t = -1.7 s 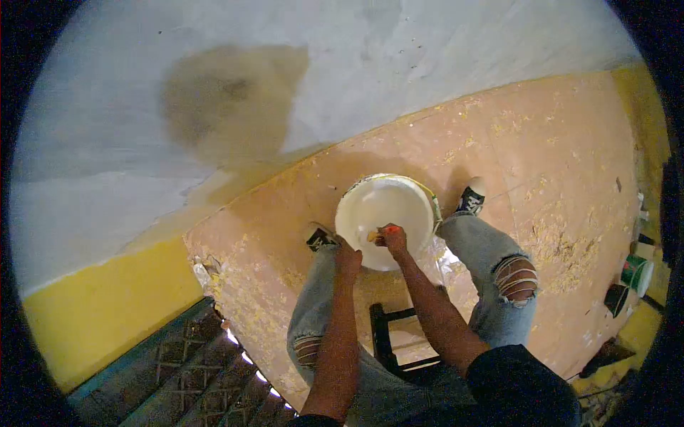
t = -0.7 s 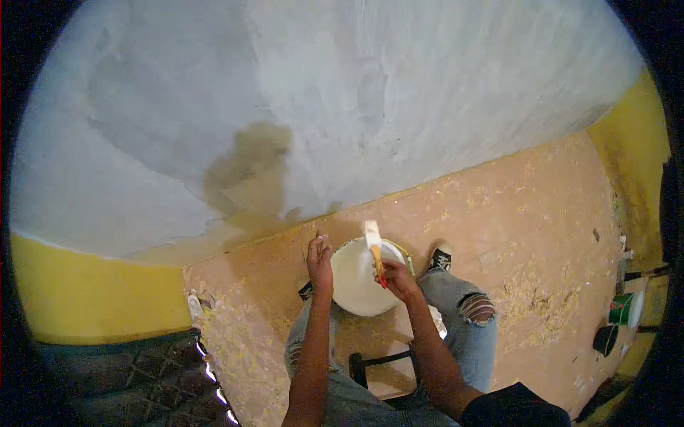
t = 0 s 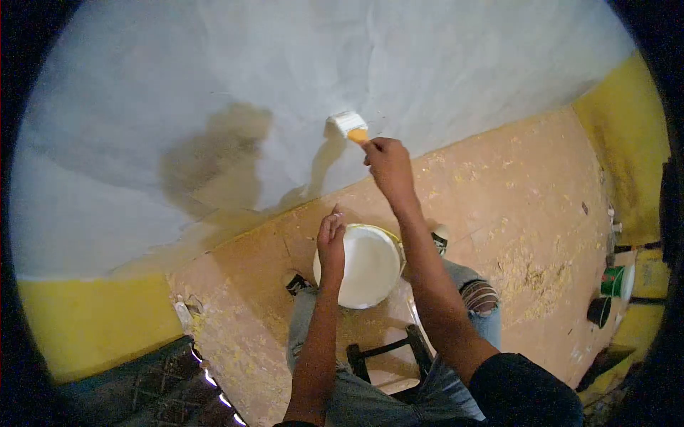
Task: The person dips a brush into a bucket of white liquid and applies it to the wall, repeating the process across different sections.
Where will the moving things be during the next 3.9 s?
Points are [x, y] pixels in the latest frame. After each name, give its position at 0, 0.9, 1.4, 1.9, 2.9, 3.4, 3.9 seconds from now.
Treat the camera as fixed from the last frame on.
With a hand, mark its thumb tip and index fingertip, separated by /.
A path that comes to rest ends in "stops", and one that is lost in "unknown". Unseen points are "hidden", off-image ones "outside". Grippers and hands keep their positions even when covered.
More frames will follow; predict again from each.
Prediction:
paintbrush with yellow-orange handle: [356, 133] [359, 122] outside [352, 99] [297, 104] [326, 183] hidden
left hand: [343, 223]/[343, 217] [338, 228]/[340, 222] [335, 259]/[337, 253] [321, 254]/[324, 250] [309, 250]/[312, 245] [308, 249]/[311, 244] [298, 265]/[303, 263]
right hand: [365, 144]/[367, 154] [363, 132]/[364, 145] [376, 34]/[360, 54] [360, 113]/[362, 130] [311, 115]/[302, 135] [330, 206]/[329, 198] unknown

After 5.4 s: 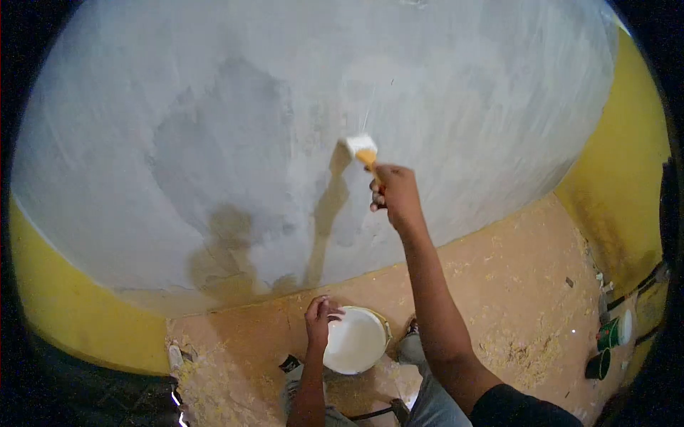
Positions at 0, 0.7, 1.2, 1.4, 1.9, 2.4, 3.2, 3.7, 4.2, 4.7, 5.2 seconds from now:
paintbrush with yellow-orange handle: [367, 157] [380, 238] [402, 279] [395, 318] [395, 329] [387, 331] [377, 338] [372, 340] [363, 354] [354, 360] [353, 360]
left hand: [326, 301]/[330, 299] [338, 292]/[339, 292] [354, 331]/[356, 334] [363, 357]/[365, 360] [384, 375]/[383, 374] [374, 373]/[370, 371] [391, 369]/[391, 368] [389, 375]/[386, 369] [356, 369]/[354, 366] [350, 365]/[348, 360] [361, 362]/[358, 363]
right hand: [378, 167]/[366, 174] [386, 241]/[383, 245] [423, 295]/[413, 298] [412, 346]/[404, 340] [413, 365]/[408, 362] [406, 364]/[403, 355] [396, 362]/[395, 356] [386, 364]/[384, 359] [375, 355]/[376, 354] [357, 355]/[357, 353] [361, 355]/[362, 354]

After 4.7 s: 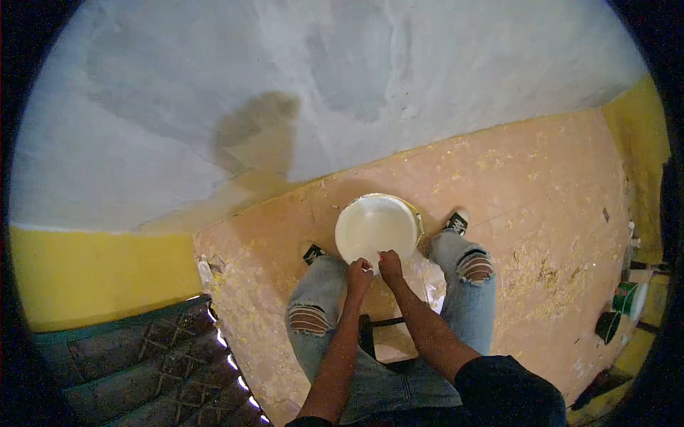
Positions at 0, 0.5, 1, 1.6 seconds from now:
left hand: [370, 272]/[368, 266] [379, 275]/[376, 276] [404, 312]/[403, 311] [398, 259]/[397, 255]
right hand: [380, 258]/[381, 255] [381, 264]/[384, 261] [400, 298]/[400, 287] [405, 221]/[409, 220]

